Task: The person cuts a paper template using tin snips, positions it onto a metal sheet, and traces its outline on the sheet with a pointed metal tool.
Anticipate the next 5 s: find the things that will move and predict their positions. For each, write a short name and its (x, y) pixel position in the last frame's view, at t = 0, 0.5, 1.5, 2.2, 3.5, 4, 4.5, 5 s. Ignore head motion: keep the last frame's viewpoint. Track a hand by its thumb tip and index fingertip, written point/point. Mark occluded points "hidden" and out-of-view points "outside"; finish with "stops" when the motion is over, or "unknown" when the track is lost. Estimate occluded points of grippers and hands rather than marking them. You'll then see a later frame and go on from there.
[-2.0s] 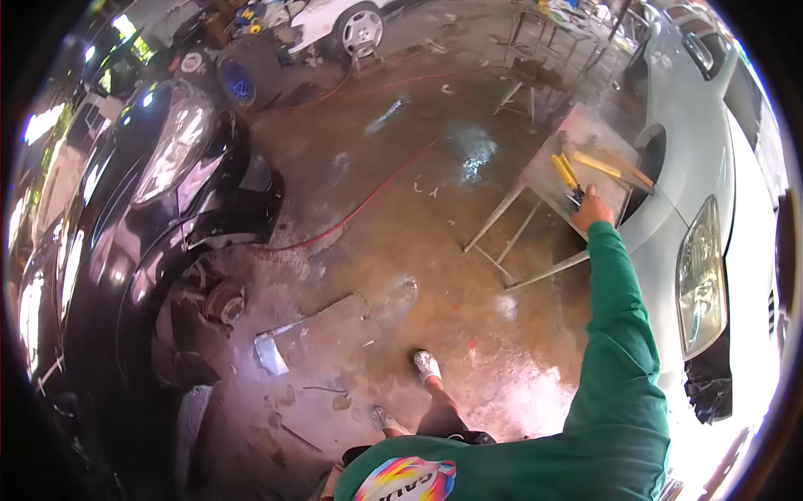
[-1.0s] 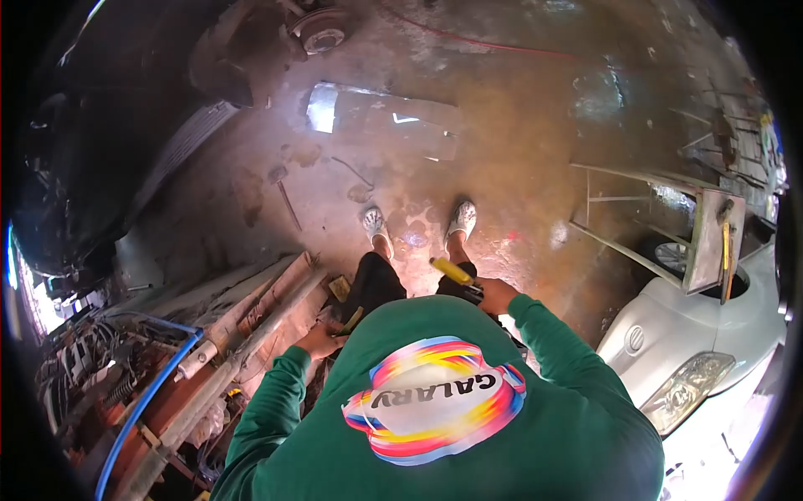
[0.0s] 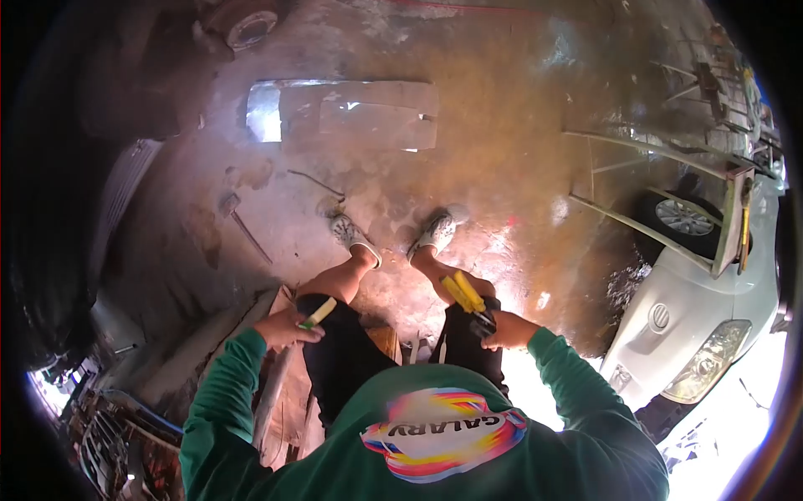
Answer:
yellow-handled tin snips: (473, 307) (409, 209) (392, 194) stops
yellow-handled pointed tool: hidden (460, 215) (419, 162) (437, 168) (450, 229) (411, 199) (409, 157) (413, 153)
paper template strip: (320, 313) (311, 149) (282, 147) (338, 183) (264, 138) (284, 130) (297, 143) (303, 156)
shiny metal sheet: (324, 110) (324, 110) (324, 110) (324, 110) (332, 112) (353, 108) (360, 112) (367, 117)
brown cardboard sheet: (358, 116) (358, 116) (352, 123) (376, 141) (401, 188) (369, 164) (358, 159) (362, 159)
clear plastic sheet: (376, 125) (376, 125) (366, 126) (412, 134) (431, 195) (388, 163) (375, 155) (382, 154)
left hand: (318, 338)/(319, 335) (308, 167)/(303, 162) (295, 156)/(290, 163) (336, 195)/(330, 194) (275, 129)/(277, 135) (292, 121)/(295, 123) (304, 133)/(307, 138) (311, 147)/(315, 148)
right hand: (483, 346)/(486, 332) (429, 218)/(425, 209) (403, 134)/(420, 133) (424, 139)/(433, 146) (448, 205)/(450, 209) (405, 183)/(407, 187) (391, 164)/(414, 157) (395, 160)/(418, 157)

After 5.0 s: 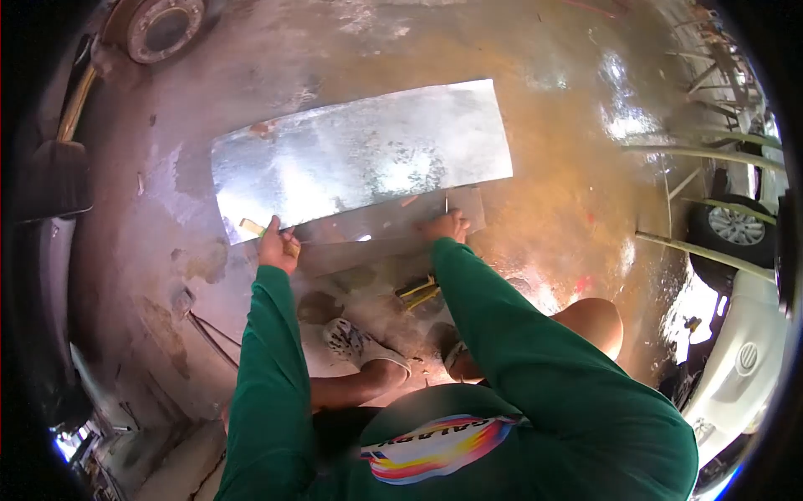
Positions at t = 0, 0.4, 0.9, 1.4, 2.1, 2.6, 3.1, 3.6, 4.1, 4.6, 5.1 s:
yellow-handled pointed tool: (447, 210) (443, 214) (482, 265) (512, 272) (455, 272) (452, 284) (434, 248) (457, 218) (434, 247) (429, 241) (431, 236)
paper template strip: (261, 233) (275, 219) (245, 222) (247, 226) (275, 245) (329, 274) (337, 312) (384, 253) (408, 232) (397, 242) (407, 238)
shiny metal sheet: (361, 155) (360, 151) (359, 154) (365, 159) (365, 173) (371, 182) (329, 209) (317, 201) stops
clear plastic sheet: (395, 219) (390, 219) (386, 270) (436, 287) (443, 274) (484, 269) stops
left hand: (273, 217)/(280, 218) (293, 222)/(290, 229) (259, 245)/(248, 248) (261, 238)/(256, 251) (285, 263)/(274, 260) (342, 292)/(331, 301) (358, 331)/(347, 341) (394, 243)/(396, 249) (403, 234)/(395, 232) (373, 266)/(374, 252) (389, 258)/(388, 253)
right hand: (418, 227)/(454, 215) (416, 227)/(447, 214) (460, 268)/(469, 272) (504, 286)/(519, 285) (445, 284)/(452, 274) (429, 271)/(439, 282) (434, 260)/(440, 259) (446, 230)/(451, 213) (430, 262)/(423, 230) (436, 258)/(427, 221) (447, 257)/(429, 221)

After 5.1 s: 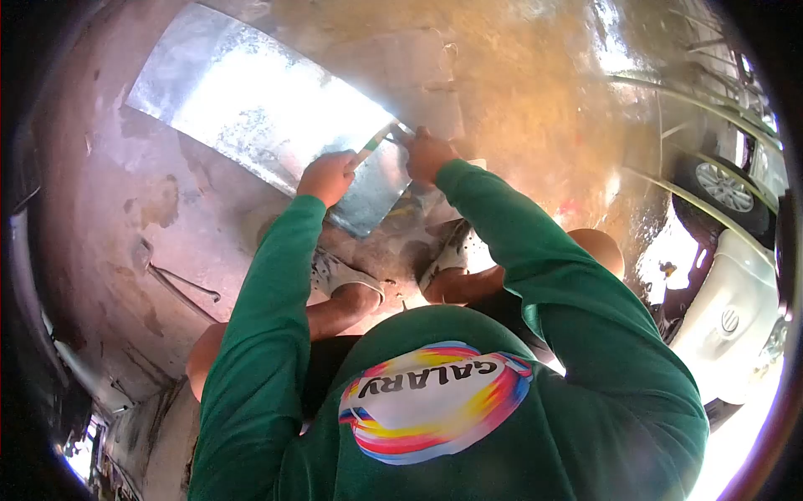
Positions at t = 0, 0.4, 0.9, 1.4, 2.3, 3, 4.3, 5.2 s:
yellow-handled pointed tool: (401, 142) (405, 141) (405, 144) (407, 148) (407, 149) (399, 167) (431, 121) (433, 125)
paper template strip: (373, 144) (373, 151) (369, 154) (367, 157) (374, 149) (328, 167) (258, 147) (274, 159)
clear plastic sheet: (465, 177) (465, 177) (465, 177) (465, 177) (465, 177) (465, 177) hidden (431, 170)
left hand: (352, 168)/(351, 163) (351, 174)/(370, 146) (347, 181)/(378, 144) (352, 167)/(375, 144) (353, 184)/(355, 175) (308, 150)/(311, 120) (216, 111)/(220, 103) (213, 111)/(226, 109)
right hand: (421, 165)/(399, 125) (428, 172)/(398, 125) (425, 172)/(396, 126) (426, 172)/(395, 124) (423, 169)/(397, 126) (354, 187)/(354, 181) (439, 141)/(442, 118) (430, 209)/(458, 195)

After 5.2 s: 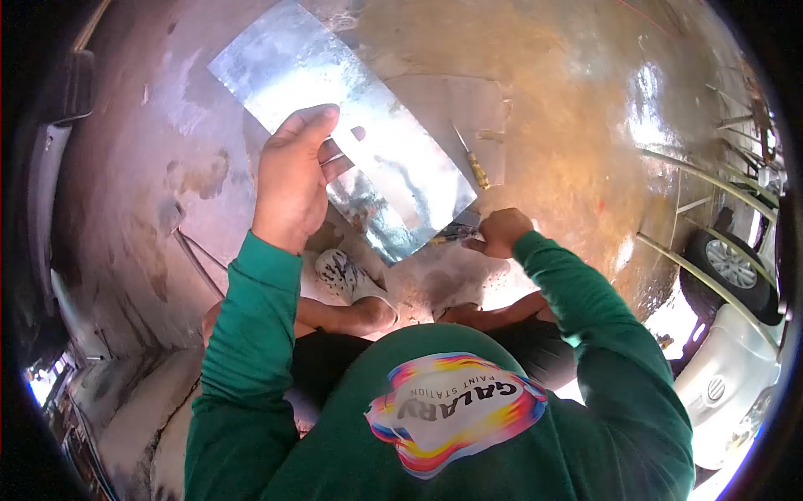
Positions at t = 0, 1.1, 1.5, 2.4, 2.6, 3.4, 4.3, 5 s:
yellow-handled tin snips: (449, 234) (454, 229) (469, 230) (477, 219) (447, 224) (434, 193) (435, 212) (436, 183)
paper template strip: (370, 167) (351, 150) (360, 153) (371, 200) (374, 195) (385, 236) (379, 218) (378, 184)
clear plastic sheet: (470, 210) (452, 141) stops
left hand: (332, 109)/(337, 111) (290, 97)/(299, 90) (298, 92)/(303, 90) (378, 141)/(387, 132) (371, 145)/(376, 131) (427, 168)/(425, 170) (403, 155)/(410, 157) (378, 124)/(382, 124)
right hand: (467, 243)/(491, 237) (472, 231)/(478, 212) (456, 272)/(460, 268) (464, 206)/(438, 180) (440, 230)/(418, 193) (430, 227)/(446, 195) (441, 264)/(413, 208) (441, 226)/(434, 169)

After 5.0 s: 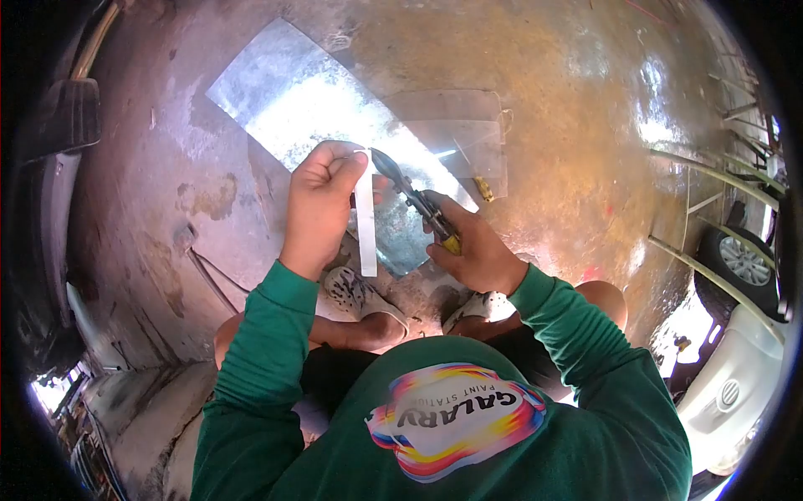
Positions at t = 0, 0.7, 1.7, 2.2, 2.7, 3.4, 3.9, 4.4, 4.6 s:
yellow-handled tin snips: (424, 208) (426, 212) (438, 206) (432, 212) (431, 219) (437, 214) (442, 214) (456, 211) (440, 204)
paper template strip: (365, 213) (367, 218) (378, 200) (365, 211) (373, 219) (354, 212) (395, 179) (408, 171) (385, 126)
left hand: (362, 155)/(367, 154) (365, 161)/(370, 162) (368, 173)/(368, 142) (367, 167)/(369, 156) (375, 171)/(373, 166) (361, 166)/(362, 155) (372, 180)/(368, 144) (390, 181)/(382, 139) (383, 168)/(372, 150)
right hand: (432, 249)/(423, 193) (438, 252)/(425, 200) (446, 253)/(435, 197) (445, 255)/(431, 196) (440, 261)/(426, 206) (443, 254)/(432, 207) (446, 253)/(434, 202) (450, 247)/(440, 200) (446, 251)/(432, 204)

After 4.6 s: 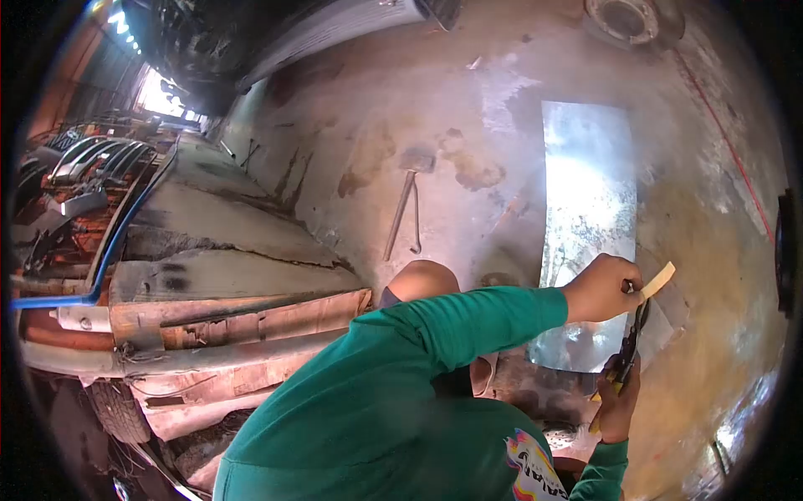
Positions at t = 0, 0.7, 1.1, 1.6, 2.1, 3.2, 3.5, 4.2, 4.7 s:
paper template strip: (655, 283) (637, 266) (617, 281) (620, 298) (625, 302) (620, 296) (626, 292) (624, 300) (624, 290)
left hand: (632, 303)/(637, 286) (628, 289)/(633, 279) (626, 269)/(628, 272) (630, 285)/(632, 281) (631, 294)/(632, 288) (628, 283)/(630, 280) (625, 290)/(634, 278) (633, 286)/(630, 288) (623, 296)/(633, 277)

